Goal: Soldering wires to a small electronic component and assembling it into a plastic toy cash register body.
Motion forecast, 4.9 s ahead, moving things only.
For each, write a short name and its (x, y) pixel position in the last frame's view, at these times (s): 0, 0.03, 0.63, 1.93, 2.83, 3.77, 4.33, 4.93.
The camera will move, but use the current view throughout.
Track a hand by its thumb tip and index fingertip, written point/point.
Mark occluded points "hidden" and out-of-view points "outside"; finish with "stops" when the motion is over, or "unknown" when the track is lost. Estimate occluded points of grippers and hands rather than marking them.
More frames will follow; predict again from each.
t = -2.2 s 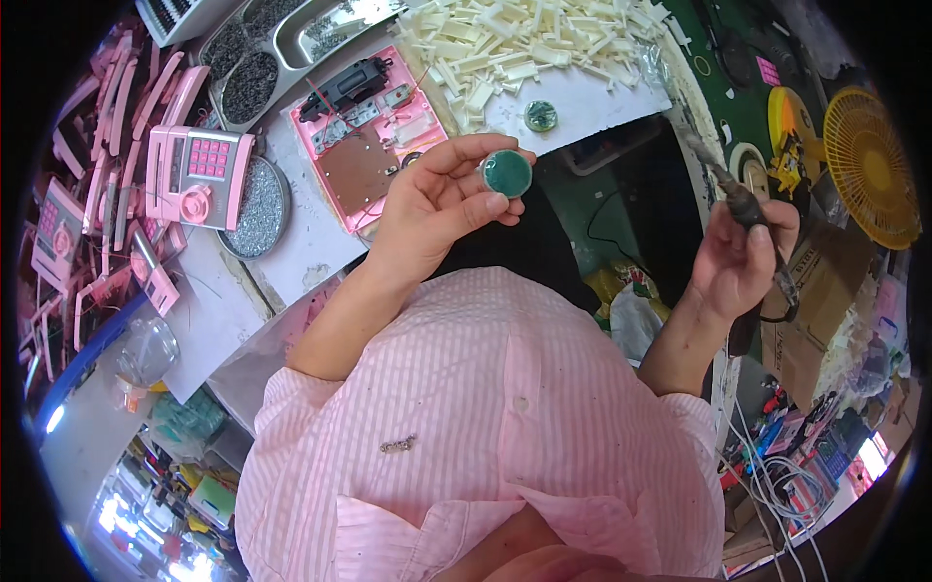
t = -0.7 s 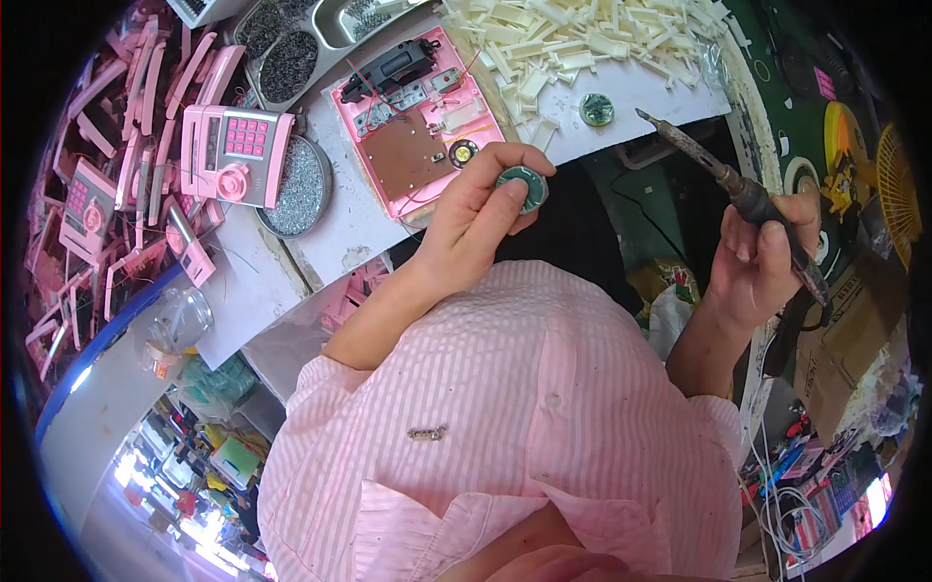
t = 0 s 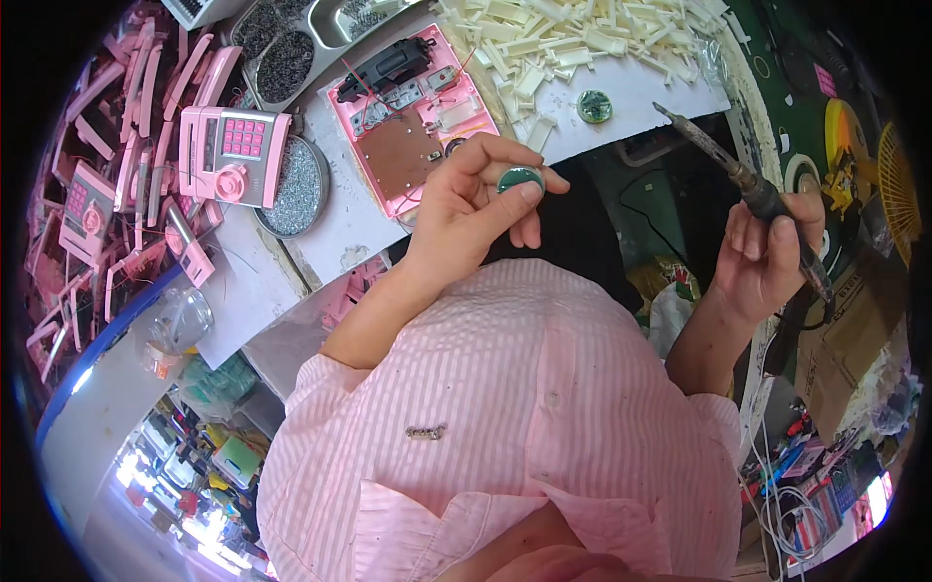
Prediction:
smooth green round disc component: (521, 180) (521, 178) (525, 180) (540, 175) (520, 160) (537, 177) stops
black-handled soldering iron: (760, 196) (761, 198) (765, 194) (767, 193) (748, 204) (692, 231) stops
left hand: (528, 188)/(539, 162) (527, 188)/(538, 163) (524, 176)/(544, 149) (513, 157)/(551, 139) (474, 151)/(514, 117) (521, 209)/(525, 137) (525, 209)/(526, 140) (540, 205)/(527, 146)
right hand: (783, 224)/(785, 198) (784, 226)/(786, 200) (790, 223)/(792, 200) (790, 221)/(794, 199) (762, 251)/(774, 196) (722, 235)/(725, 215) (703, 236)/(717, 216) (702, 256)/(728, 225)

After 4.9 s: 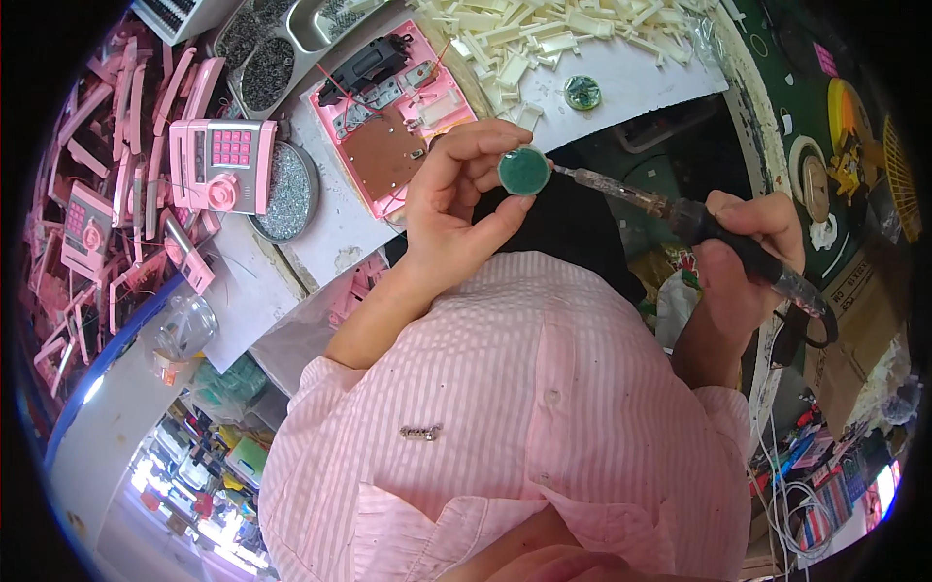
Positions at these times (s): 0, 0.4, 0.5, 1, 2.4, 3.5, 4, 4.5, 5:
smooth green round disc component: (523, 170) (523, 169) (522, 166) (531, 156) (557, 154) (573, 142) (573, 143) (529, 151) (514, 166)
black-handled soldering iron: (690, 220) (710, 215) (714, 212) (726, 202) (775, 116) (774, 125) (769, 127) (712, 192) (655, 210)
left hand: (528, 199)/(509, 138) (528, 199)/(508, 132) (530, 193)/(510, 128) (540, 181)/(522, 123) (534, 164)/(563, 125) (558, 148)/(577, 114) (562, 154)/(572, 119) (528, 176)/(525, 121) (515, 191)/(505, 136)
right hand: (700, 248)/(728, 214) (730, 238)/(743, 210) (742, 231)/(751, 205) (754, 229)/(764, 203) (785, 162)/(795, 126) (790, 172)/(797, 137) (785, 172)/(792, 137) (744, 212)/(747, 190) (683, 227)/(692, 204)

